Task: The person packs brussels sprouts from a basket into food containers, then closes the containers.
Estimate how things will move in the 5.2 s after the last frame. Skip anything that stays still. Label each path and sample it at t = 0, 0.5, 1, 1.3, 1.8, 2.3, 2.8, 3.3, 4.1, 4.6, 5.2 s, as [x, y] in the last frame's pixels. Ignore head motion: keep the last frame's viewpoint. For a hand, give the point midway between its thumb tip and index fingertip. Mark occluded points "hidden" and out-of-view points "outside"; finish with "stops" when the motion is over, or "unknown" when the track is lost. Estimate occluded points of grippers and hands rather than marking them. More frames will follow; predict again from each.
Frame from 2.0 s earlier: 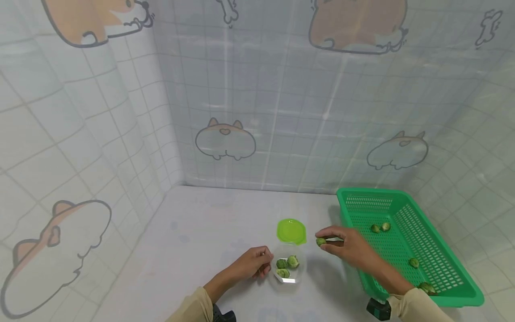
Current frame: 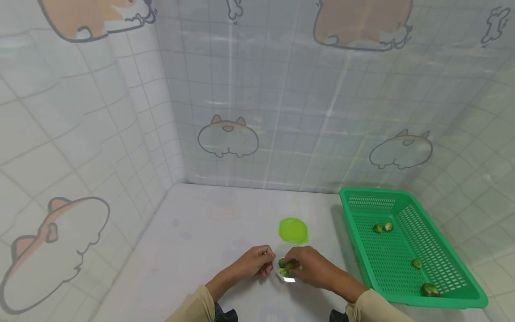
right hand: [280, 272] [283, 269] [289, 263] [297, 257] [329, 237] [358, 235] [360, 252] [358, 258] [358, 260] [359, 262] [360, 251]

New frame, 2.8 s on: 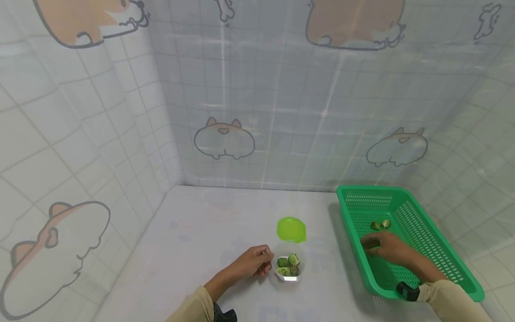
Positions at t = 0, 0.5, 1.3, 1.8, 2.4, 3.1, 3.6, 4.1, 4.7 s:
small pale brussels sprout: hidden hidden hidden hidden [365, 245] [367, 228] [348, 226] [323, 233] [303, 241]
right hand: [358, 251] [356, 257] [356, 259] [358, 261] [358, 250] [361, 231] [343, 228] [318, 235] [297, 245]

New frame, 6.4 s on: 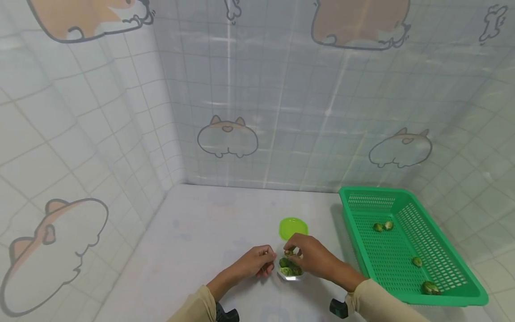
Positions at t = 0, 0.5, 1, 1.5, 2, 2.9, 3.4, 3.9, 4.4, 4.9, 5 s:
right hand: [280, 258] [281, 259] [295, 248] [335, 228] [360, 231] [353, 248] [354, 248] [355, 249] [355, 246] [360, 242] [362, 239]

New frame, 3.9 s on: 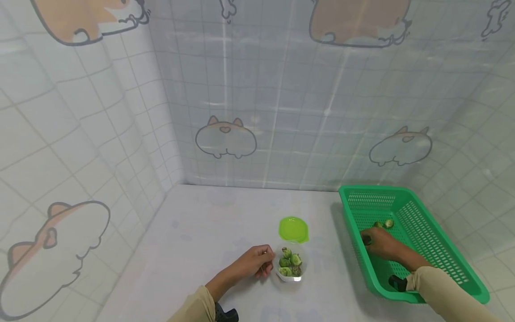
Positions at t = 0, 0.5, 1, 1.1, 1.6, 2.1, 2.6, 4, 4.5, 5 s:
small light green brussels sprout: hidden [368, 240] [368, 238] [370, 235] [373, 225] [355, 226] [339, 229] [297, 264] [294, 271] [295, 272]
right hand: [356, 249] [356, 246] [360, 241] [362, 239] [366, 229] [348, 229] [333, 233] [289, 268] [286, 278] [287, 277]

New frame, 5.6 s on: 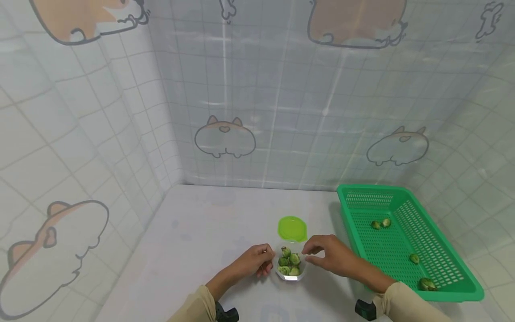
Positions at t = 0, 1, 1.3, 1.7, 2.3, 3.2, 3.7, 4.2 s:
right hand: [298, 260] [349, 221] [363, 217] [371, 219] [368, 224] [369, 225] [372, 223] [368, 219]

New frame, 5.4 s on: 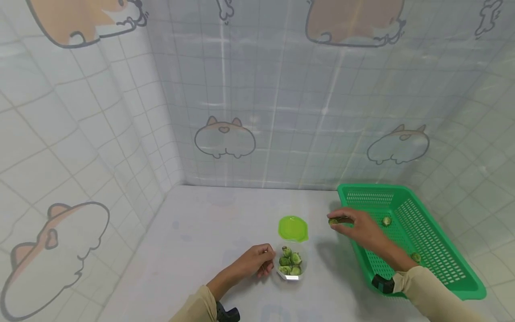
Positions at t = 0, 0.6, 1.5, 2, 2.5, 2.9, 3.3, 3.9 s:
dark green brussels sprout: [333, 221] [313, 229] [288, 250] [283, 259] [283, 261] stops
right hand: [324, 224] [303, 233] [277, 255] [272, 264] [272, 266] [272, 266] [276, 265] [295, 248]

